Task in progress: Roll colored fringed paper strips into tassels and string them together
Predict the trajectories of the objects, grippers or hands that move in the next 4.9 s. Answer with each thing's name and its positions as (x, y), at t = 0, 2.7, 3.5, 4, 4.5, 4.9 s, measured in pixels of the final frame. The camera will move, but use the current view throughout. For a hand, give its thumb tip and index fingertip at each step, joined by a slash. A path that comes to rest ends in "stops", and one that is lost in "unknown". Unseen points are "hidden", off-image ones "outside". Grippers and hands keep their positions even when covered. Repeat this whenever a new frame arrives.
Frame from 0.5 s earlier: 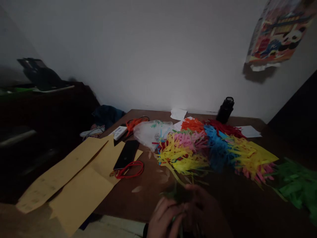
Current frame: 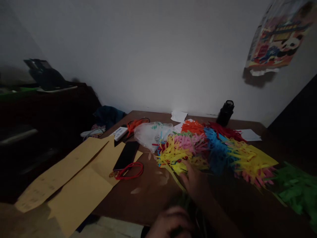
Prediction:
yellow paper tassel: (178, 159) (181, 175) hidden hidden hidden hidden
pink paper tassel: (191, 141) (188, 145) (196, 172) (183, 212) stops
left hand: (191, 233)/(194, 235) (177, 147)/(176, 146) (179, 176)/(182, 176) (183, 193)/(181, 191) (185, 197)/(183, 198) (183, 194)/(181, 199)
right hand: (185, 173)/(181, 167) (198, 186)/(192, 191) (188, 184)/(185, 181) (187, 204)/(187, 189) (185, 210)/(185, 197) (189, 213)/(188, 202)

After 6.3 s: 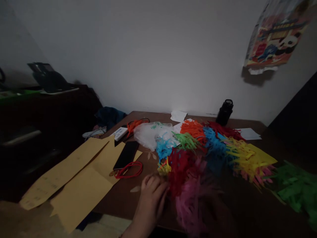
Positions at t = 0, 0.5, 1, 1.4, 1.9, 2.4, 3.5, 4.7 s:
pink paper tassel: (191, 206) hidden hidden hidden (183, 193) stops
red paper tassel: (179, 171) (181, 196) (180, 222) (181, 222) (181, 219) (187, 214) (191, 212) (187, 220)
left hand: (165, 190)/(173, 187) (171, 195)/(174, 196) (178, 208)/(179, 202) (178, 209)/(179, 205) (186, 225)/(184, 232) (190, 225)/(190, 232) (185, 214)/(187, 219) (181, 209)/(179, 212)
right hand: (200, 203)/(194, 201) (190, 210)/(184, 202) (190, 211)/(184, 210) (191, 211)/(184, 209) (187, 206)/(185, 216) (192, 197)/(189, 202) (196, 201)/(192, 199) (193, 213)/(191, 219)

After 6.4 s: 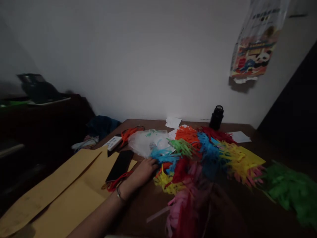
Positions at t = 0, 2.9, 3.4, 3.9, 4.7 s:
pink paper tassel: (179, 209) (182, 204) (181, 199) (185, 222) hidden
red paper tassel: (188, 215) (181, 228) (183, 224) hidden hidden
blue paper tassel: (162, 157) (165, 226) (166, 221) hidden hidden
orange paper tassel: (165, 167) hidden (157, 153) (174, 184) (174, 221)
blue paper tassel: hidden hidden (166, 151) (181, 169) (181, 169)
left hand: (160, 169)/(159, 168) (164, 168)/(167, 167) (158, 148)/(155, 144) (178, 206)/(180, 191) (174, 211)/(177, 203)
right hand: (205, 192)/(200, 191) (203, 198)/(200, 205) (188, 205)/(188, 206) (182, 212)/(183, 224) (184, 208)/(181, 226)

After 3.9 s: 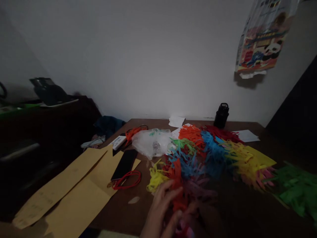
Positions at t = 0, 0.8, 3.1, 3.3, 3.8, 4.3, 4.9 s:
pink paper tassel: (188, 225) hidden hidden outside outside hidden hidden
orange paper tassel: (176, 185) (177, 223) hidden outside outside hidden hidden
pink paper tassel: (201, 188) (201, 188) (201, 188) (201, 188) (201, 188) (189, 221) (156, 213)
left hand: (180, 208)/(183, 192) (176, 213)/(180, 204) unknown

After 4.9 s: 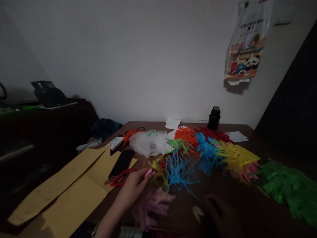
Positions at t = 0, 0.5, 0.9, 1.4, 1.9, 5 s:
pink paper tassel: (151, 204) (165, 161) (166, 161) (163, 177) (169, 201) (174, 214)
light green paper tassel: (180, 146) (180, 146) (175, 143) (174, 166) (179, 229) outside
translucent white plastic bag: (150, 143) (150, 143) (145, 142) (143, 148) (149, 150) (149, 150)
left hand: (155, 172)/(153, 175) (173, 134)/(172, 132) (172, 134)/(171, 133) (165, 165)/(166, 165) (179, 206)/(182, 210) (180, 217)/(183, 224)
right hand: (206, 200)/(202, 201) (200, 199)/(198, 206) unknown

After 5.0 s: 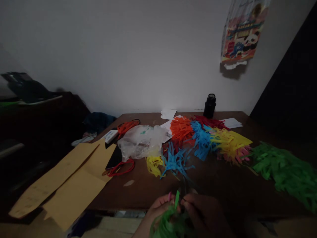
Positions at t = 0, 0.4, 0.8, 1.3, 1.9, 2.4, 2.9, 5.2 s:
blue paper tassel: (175, 161) (175, 161) (175, 161) (175, 161) (175, 161) (175, 161) (175, 161) (169, 178)
pink paper tassel: (170, 197) (167, 199) (168, 198) (167, 198) (171, 199) (166, 204) (166, 209) (145, 195)
light green paper tassel: (171, 219) (173, 219) (172, 219) (172, 219) (174, 219) (175, 221) (177, 228) hidden
yellow paper tassel: (155, 165) (155, 165) (155, 165) (155, 165) (155, 165) (155, 165) (155, 165) (161, 192)
left hand: (174, 200)/(178, 205) (177, 201)/(176, 213) (174, 201)/(171, 213) (172, 201)/(173, 211) (177, 203)/(174, 214) (177, 204)/(179, 212) (175, 219)/(175, 222) (151, 183)/(155, 181)
right hand: (188, 203)/(185, 217) (180, 204)/(175, 207) (182, 205)/(180, 215) (184, 205)/(183, 216) (183, 204)/(181, 212) (185, 207)/(185, 219) (186, 214)/(183, 224) unknown

